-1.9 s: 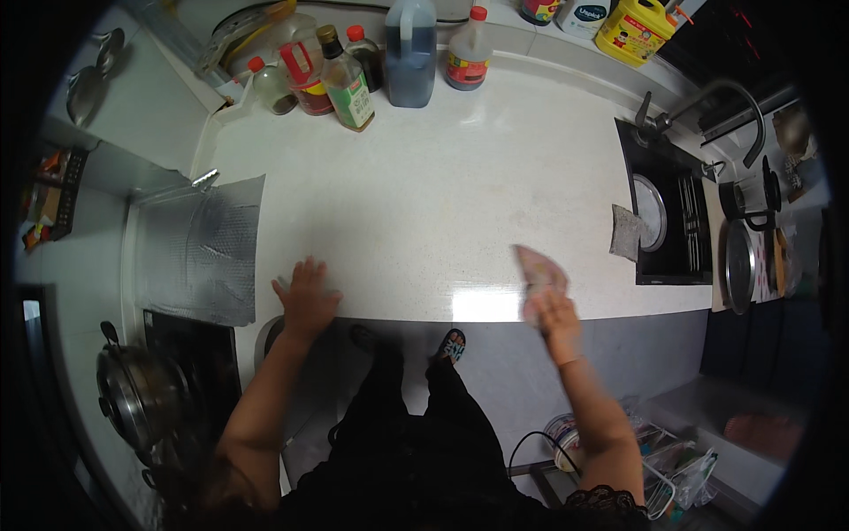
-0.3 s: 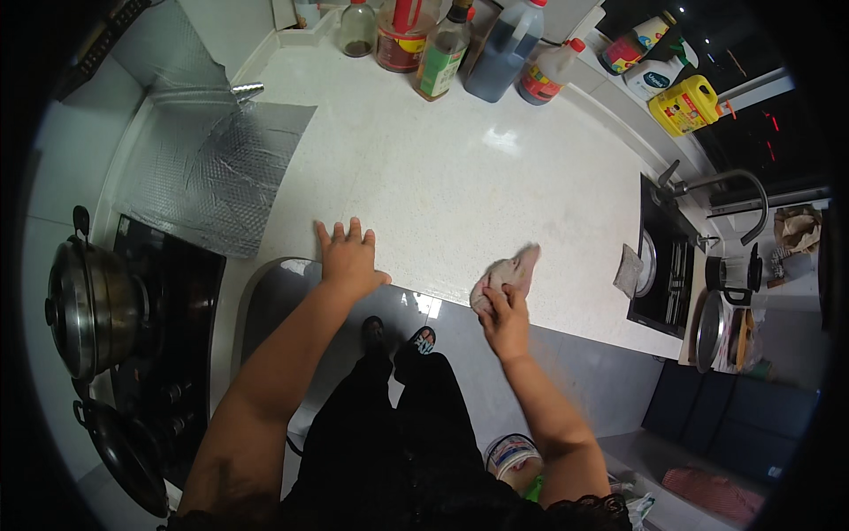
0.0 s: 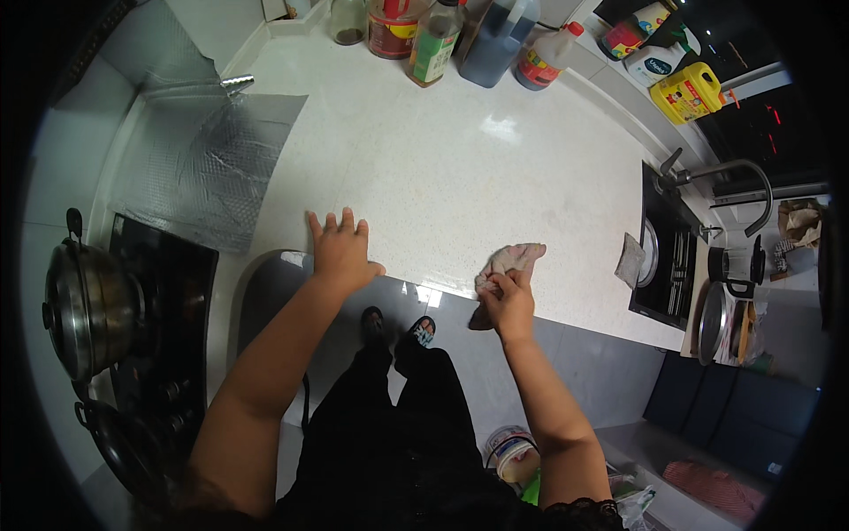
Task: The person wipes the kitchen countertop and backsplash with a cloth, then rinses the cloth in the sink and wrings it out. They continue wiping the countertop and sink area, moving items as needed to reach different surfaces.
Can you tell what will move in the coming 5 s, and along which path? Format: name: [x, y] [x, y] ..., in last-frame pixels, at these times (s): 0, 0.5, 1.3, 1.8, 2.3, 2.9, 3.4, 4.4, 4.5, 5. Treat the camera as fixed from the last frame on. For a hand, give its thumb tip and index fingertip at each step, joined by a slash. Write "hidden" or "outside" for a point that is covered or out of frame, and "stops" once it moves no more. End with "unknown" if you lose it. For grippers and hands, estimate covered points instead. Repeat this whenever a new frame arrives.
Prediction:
pink and gray patterned cloth: [505, 272] [495, 256] [521, 278] [561, 302] [637, 324] [634, 327] [656, 331] [662, 333] [668, 332] [658, 332]
left hand: [377, 269]/[358, 223] [369, 261]/[353, 226] [305, 287]/[298, 264] [484, 296]/[493, 249] [540, 326]/[586, 280] [583, 331]/[620, 321] [595, 332]/[633, 322] stops
right hand: [481, 290]/[489, 277] [467, 286]/[473, 274] [512, 309]/[511, 294] [538, 318]/[562, 313] [643, 334]/[641, 350] [630, 332]/[637, 339] [656, 337]/[657, 344] [666, 338]/[667, 344] [669, 340]/[670, 345] [661, 337]/[663, 342]

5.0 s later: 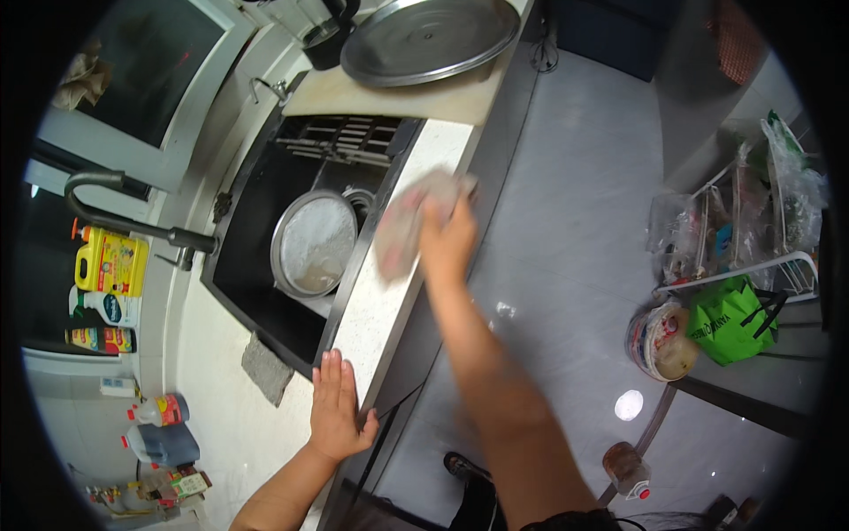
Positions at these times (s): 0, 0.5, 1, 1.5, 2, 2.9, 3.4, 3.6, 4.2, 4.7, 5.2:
pink and gray patterned cloth: [414, 222] [350, 385] [389, 289] [356, 386] [327, 452] [267, 369] [337, 412] [314, 381] [284, 368] [306, 267] [340, 254]
gray square scouring pad: [267, 368] [267, 368] [267, 368] [267, 368] [267, 368] [219, 350] stops
left hand: [369, 413]/[345, 360] [343, 442]/[332, 417] [343, 468]/[316, 435] [331, 512]/[300, 475] [332, 513]/[303, 472] [231, 371]/[224, 356] [295, 461]/[260, 434] [298, 465]/[260, 428] [271, 439]/[231, 385] [262, 434]/[239, 402] [296, 261]/[322, 266]
right hand: [425, 208]/[447, 186] [357, 394]/[383, 364] [387, 309]/[414, 281] [354, 382]/[390, 356] [332, 471]/[329, 449] [261, 395]/[248, 350] [353, 422]/[327, 384] [303, 391]/[288, 346] [286, 375]/[261, 345] [309, 265]/[301, 238] [346, 238]/[346, 228]

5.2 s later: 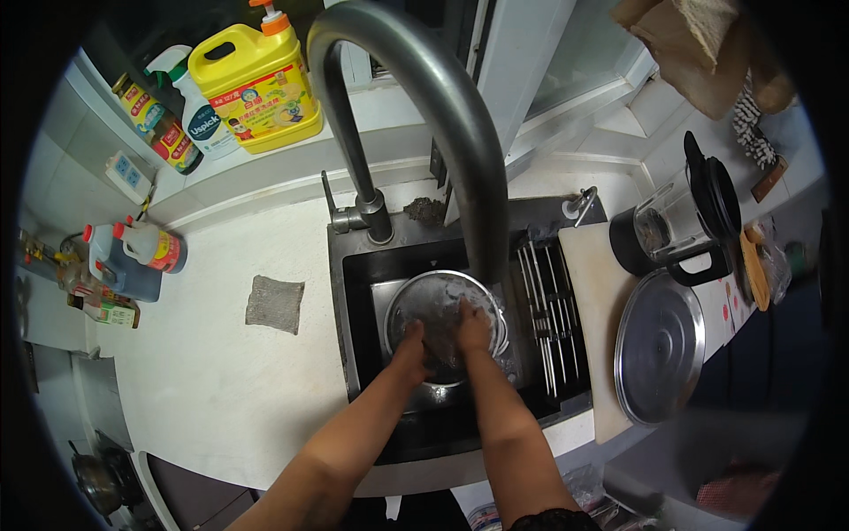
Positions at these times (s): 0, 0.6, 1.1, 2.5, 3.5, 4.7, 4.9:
pink and gray patterned cloth: [442, 335] [449, 333] [433, 340] [441, 334] [429, 332] [423, 345] [426, 341]
left hand: [420, 318]/[422, 326] [431, 318]/[448, 320] [429, 318]/[444, 320] [434, 322]/[452, 323] [422, 313]/[445, 318] [402, 323]/[419, 333] [418, 314]/[440, 327]
right hand: [456, 320]/[461, 308] [442, 328]/[455, 327] [439, 325]/[449, 327] [445, 321]/[449, 329] [402, 350]/[412, 343] [438, 344]/[443, 326] [419, 351]/[427, 347]

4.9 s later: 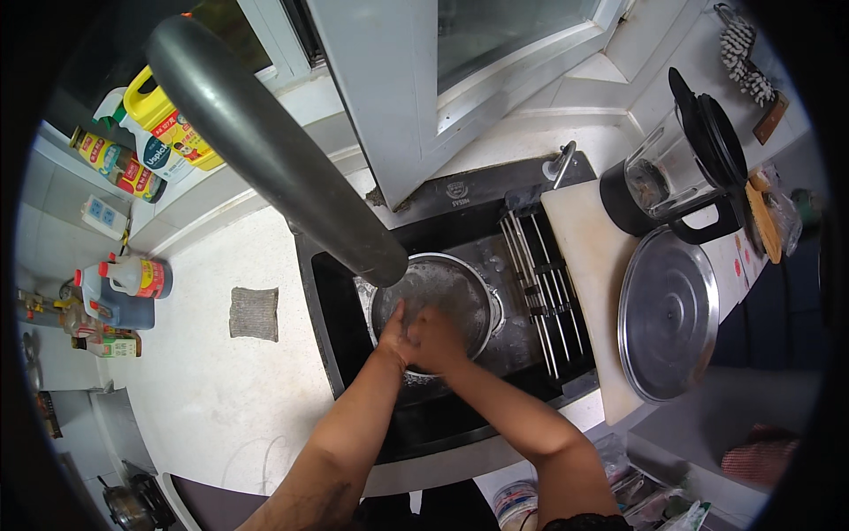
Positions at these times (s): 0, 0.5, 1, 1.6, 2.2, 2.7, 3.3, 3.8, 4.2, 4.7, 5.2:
pink and gray patterned cloth: [418, 329] [426, 325] [425, 325] [425, 333] [442, 341] [434, 356] [426, 336] [432, 334] [443, 343] [440, 361] [359, 413]
left hand: [408, 302]/[433, 313] [402, 310]/[422, 306] [426, 337]/[429, 323] [405, 310]/[421, 323] [413, 303]/[451, 315] [453, 376]/[454, 362] [453, 365]/[451, 355] [451, 360]/[441, 353] [447, 358]/[443, 338] [367, 319]/[399, 319] [297, 368]/[294, 369]
right hand: [409, 341]/[418, 336] [399, 336]/[409, 334] [420, 324]/[428, 323] [432, 339]/[433, 324] [465, 310]/[439, 305] [433, 324]/[423, 323] [415, 315]/[427, 334] [430, 317]/[431, 328] [463, 310]/[457, 317] [503, 375]/[515, 367] [391, 457]/[410, 445]

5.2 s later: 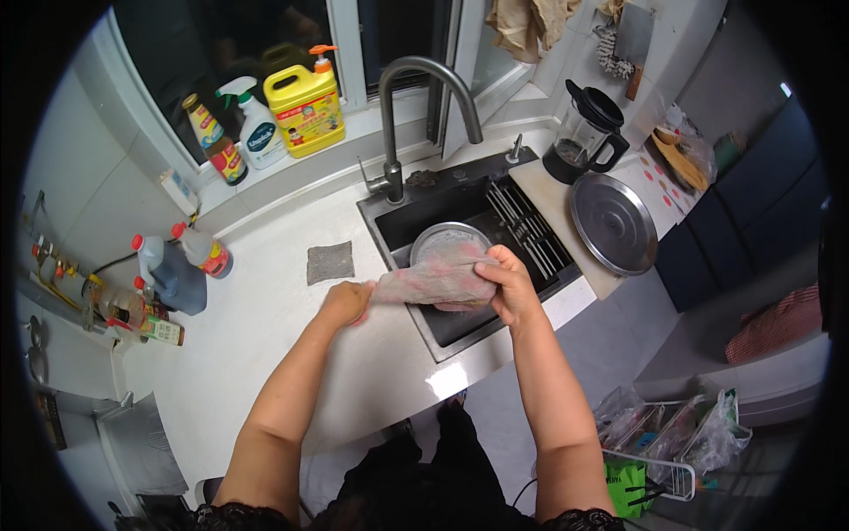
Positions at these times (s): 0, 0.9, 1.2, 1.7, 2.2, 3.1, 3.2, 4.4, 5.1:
pink and gray patterned cloth: [438, 283] [393, 313] [381, 356] [366, 341] [358, 379] [375, 354] [392, 358] [567, 302] [572, 302]
left hand: [376, 285]/[365, 301] [340, 327]/[351, 306] [350, 394]/[359, 389] [325, 336]/[322, 331] [309, 415]/[309, 413] [367, 365]/[365, 347] [369, 345]/[394, 340] [449, 356]/[445, 330] [453, 355]/[458, 330]
right hand: [477, 266]/[485, 256] [454, 340]/[441, 303] [393, 406]/[382, 372] [408, 327]/[411, 321] [426, 416]/[421, 411] [382, 394]/[394, 352] [384, 390]/[403, 341] [543, 301]/[561, 289] [566, 292]/[590, 314]

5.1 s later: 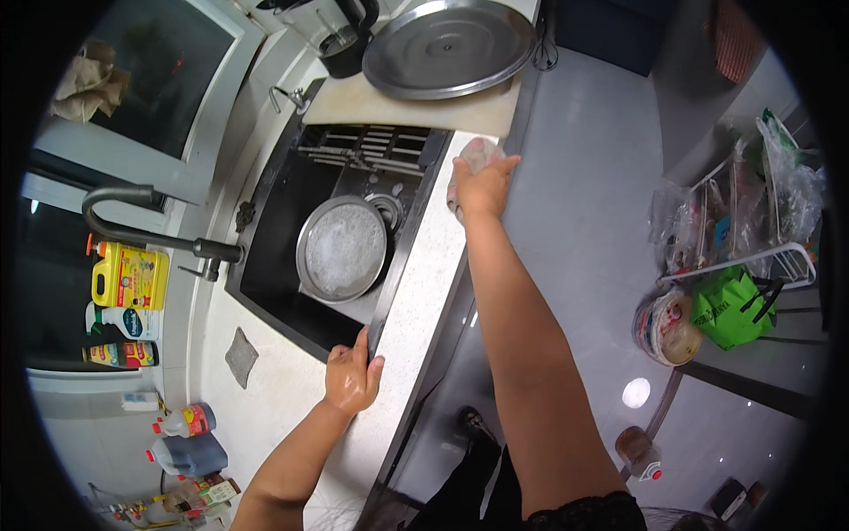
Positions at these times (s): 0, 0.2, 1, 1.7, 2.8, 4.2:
pink and gray patterned cloth: [476, 170] [418, 326] [424, 330] [436, 280] [480, 203] [406, 409]
left hand: [380, 358]/[366, 326] [375, 357]/[359, 328] [390, 351]/[371, 316] [405, 354]/[390, 317] [399, 356]/[386, 319] [378, 376]/[374, 344]
right hand: [456, 168]/[515, 160] [400, 323]/[453, 293] [412, 331]/[431, 298] [420, 308]/[417, 278] [480, 186]/[470, 195] [393, 408]/[422, 380]

